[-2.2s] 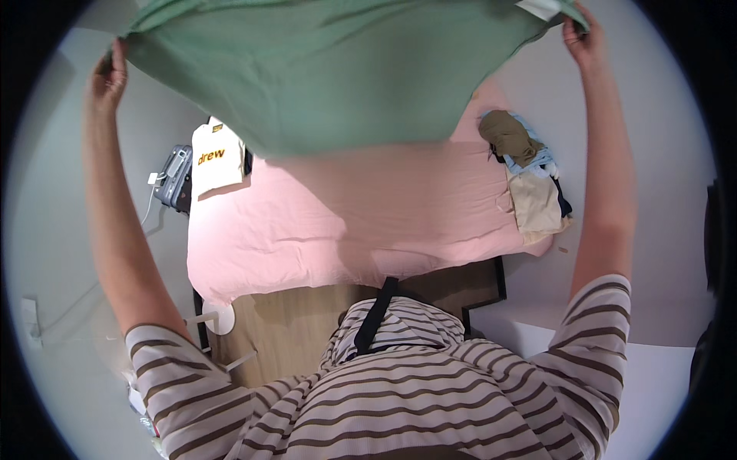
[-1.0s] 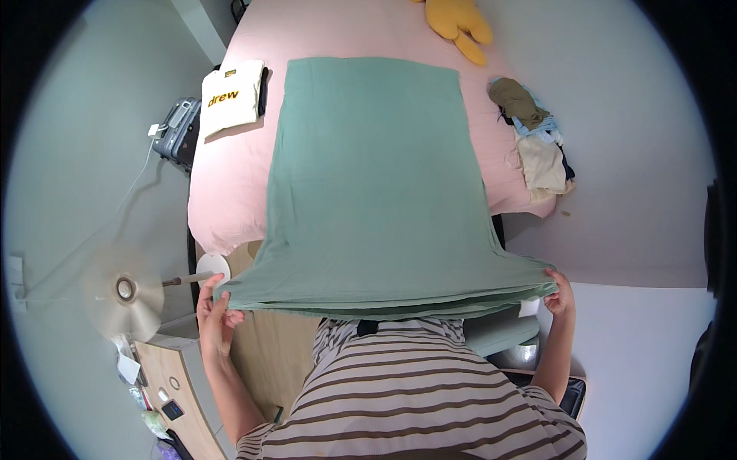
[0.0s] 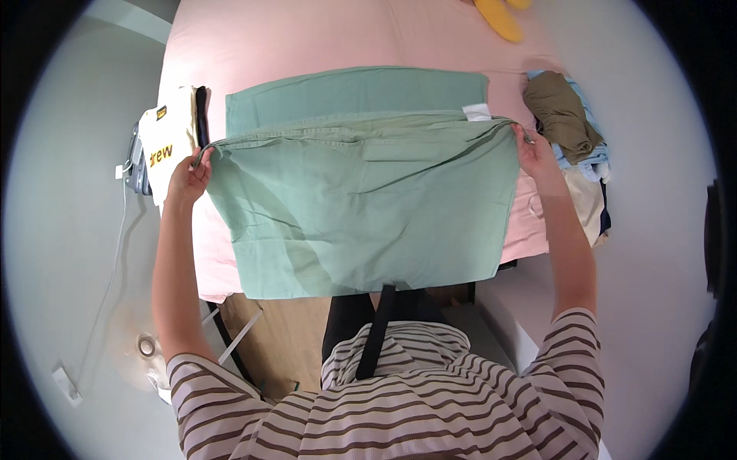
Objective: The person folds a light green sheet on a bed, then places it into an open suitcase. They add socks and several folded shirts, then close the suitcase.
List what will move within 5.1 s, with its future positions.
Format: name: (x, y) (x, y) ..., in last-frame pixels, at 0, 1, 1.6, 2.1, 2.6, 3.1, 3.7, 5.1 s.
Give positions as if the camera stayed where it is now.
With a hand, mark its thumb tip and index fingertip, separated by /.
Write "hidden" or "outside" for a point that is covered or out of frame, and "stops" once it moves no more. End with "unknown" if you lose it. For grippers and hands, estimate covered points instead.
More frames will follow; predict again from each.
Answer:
light green sheet: (366, 190) (363, 174) (362, 165) (351, 149) (350, 146) stops
left hand: (193, 155)/(200, 148) (224, 101)/(231, 99) (228, 107)/(232, 108) (293, 96)/(303, 79) (286, 92)/(284, 88) (246, 102)/(246, 96) (230, 103)/(229, 98) (273, 94)/(280, 86)
right hand: (525, 128)/(517, 125) (498, 90)/(491, 89) (489, 83)/(481, 87) (411, 96)/(407, 85) (427, 89)/(433, 82) (470, 86)/(471, 79) (484, 87)/(483, 79) (461, 92)/(459, 81)

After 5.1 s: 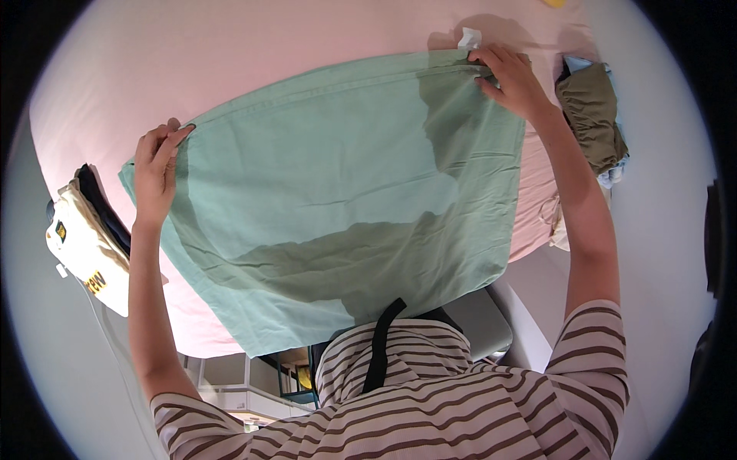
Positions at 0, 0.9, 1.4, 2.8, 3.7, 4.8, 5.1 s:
light green sheet: (343, 201) (337, 196) (329, 202) (352, 210) (352, 226) (353, 232) (343, 208)
left hand: (180, 146)/(185, 128) (158, 149)/(150, 143) (128, 149)/(119, 146) (345, 259)/(323, 233) (239, 331)/(238, 327) (237, 338)/(240, 343) (244, 331)/(242, 333)
right hand: (483, 78)/(480, 61) (491, 51)/(499, 49) (501, 48)/(510, 41) (402, 222)/(396, 199) (498, 258)/(490, 251) (505, 262)/(503, 258) (503, 263)/(500, 258)

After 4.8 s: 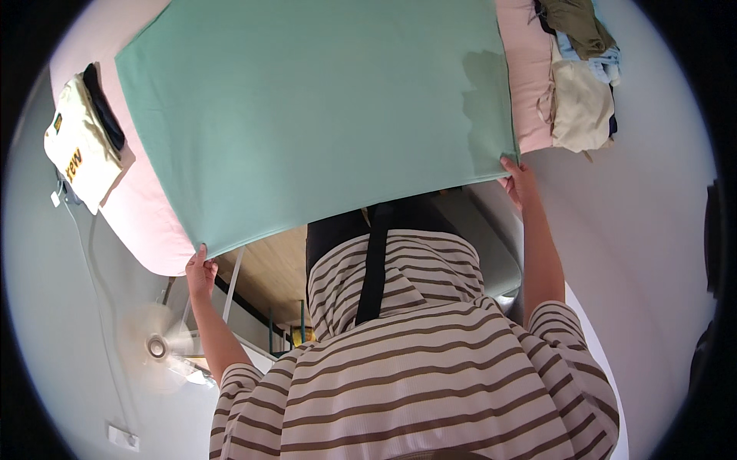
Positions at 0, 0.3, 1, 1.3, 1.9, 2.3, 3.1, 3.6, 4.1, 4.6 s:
light green sheet: (322, 103) (311, 83) hidden hidden (337, 52) (336, 55) (343, 65) (395, 33) (466, 35) (358, 26)

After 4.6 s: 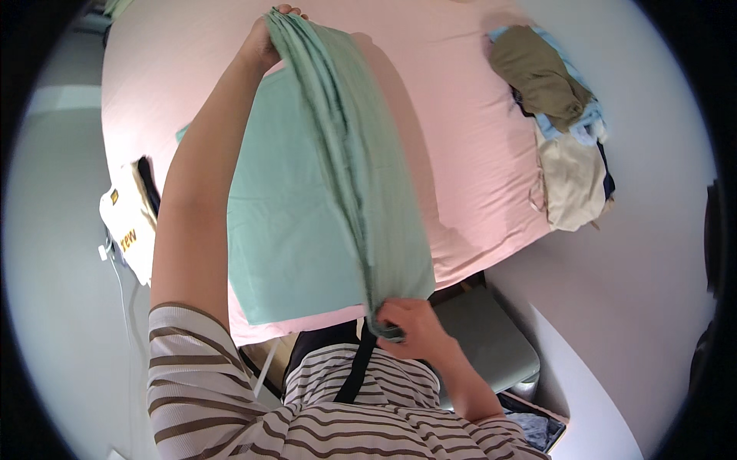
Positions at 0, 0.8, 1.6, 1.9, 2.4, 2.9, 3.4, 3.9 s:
light green sheet: (334, 184) (276, 196) (266, 202) (272, 205) (282, 218) (290, 210) stops
left hand: (277, 10)/(280, 17) (247, 107)/(242, 104) (238, 222)/(232, 212) (268, 284)/(264, 271) (268, 300)/(271, 300) (261, 301)/(263, 299) (240, 272)/(223, 275) (345, 130)/(335, 95)
right hand: (382, 339)/(386, 323) (288, 321)/(286, 307) (270, 317)/(268, 305) (269, 317)/(263, 307) (360, 301)/(351, 302) (378, 278)/(379, 272) (414, 286)/(415, 292) (391, 261)/(390, 251)

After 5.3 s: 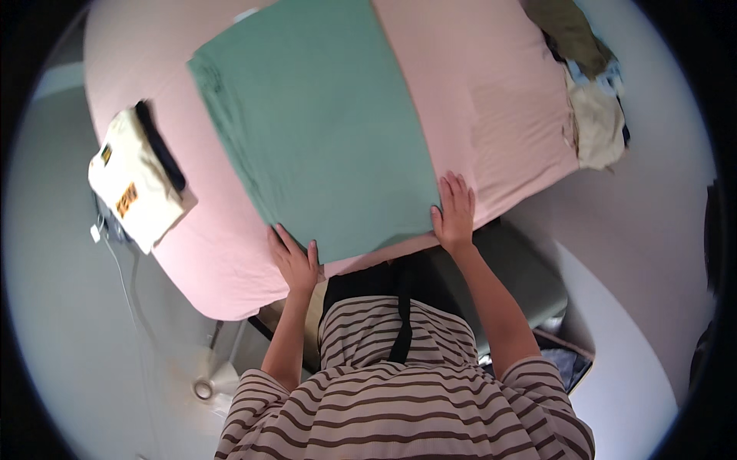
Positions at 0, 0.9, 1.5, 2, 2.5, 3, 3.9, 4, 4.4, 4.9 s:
light green sheet: (322, 127) (360, 205) (336, 196) (331, 150) (320, 138) (313, 139) (330, 139) (330, 139) (334, 149) (329, 152)
left hand: (313, 241)/(279, 227) (333, 310)/(322, 302) (220, 241)/(242, 250) (251, 148)/(250, 147) (227, 121)/(233, 124) (321, 116)/(298, 76) (267, 216)/(270, 214) (262, 217)/(266, 222) (271, 226)/(252, 224) (306, 125)/(287, 93)
right hand: (436, 207)/(445, 180) (456, 263)/(464, 243) (473, 156)/(458, 149) (411, 81)/(423, 87) (397, 44)/(407, 51) (325, 92)/(316, 63) (429, 146)/(437, 158) (430, 139)/(445, 155) (432, 150)/(444, 151) (337, 126)/(330, 91)

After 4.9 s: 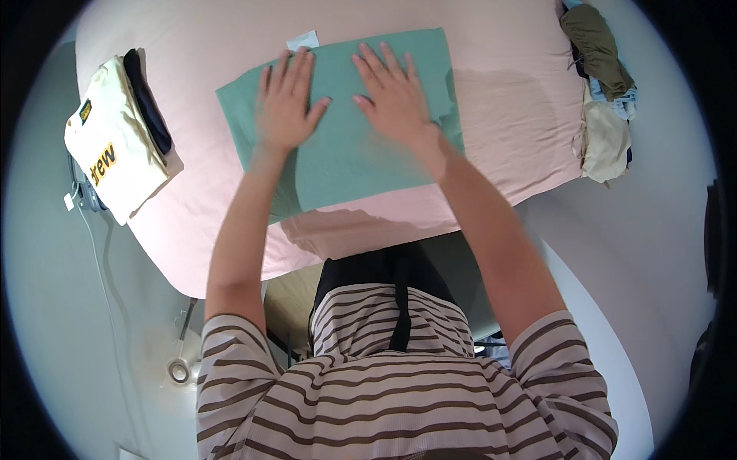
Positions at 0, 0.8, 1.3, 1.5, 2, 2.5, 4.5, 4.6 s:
light green sheet: (346, 124) (364, 121) (392, 218) (443, 372) (417, 439) (450, 438) (477, 357) (477, 357)
left hand: (323, 91)/(309, 53) (312, 74)/(297, 58) (361, 146)/(345, 113) (457, 340)/(446, 296) (416, 435)/(426, 425) (420, 397)/(411, 401) (467, 318)/(480, 309) (466, 315)/(478, 306)
right hand: (357, 97)/(357, 58) (455, 156)/(440, 161) (398, 254)/(389, 229) (460, 350)/(454, 339) (396, 429)/(395, 416) (443, 438)/(450, 437) (465, 336)/(480, 334) (465, 334)/(479, 331)

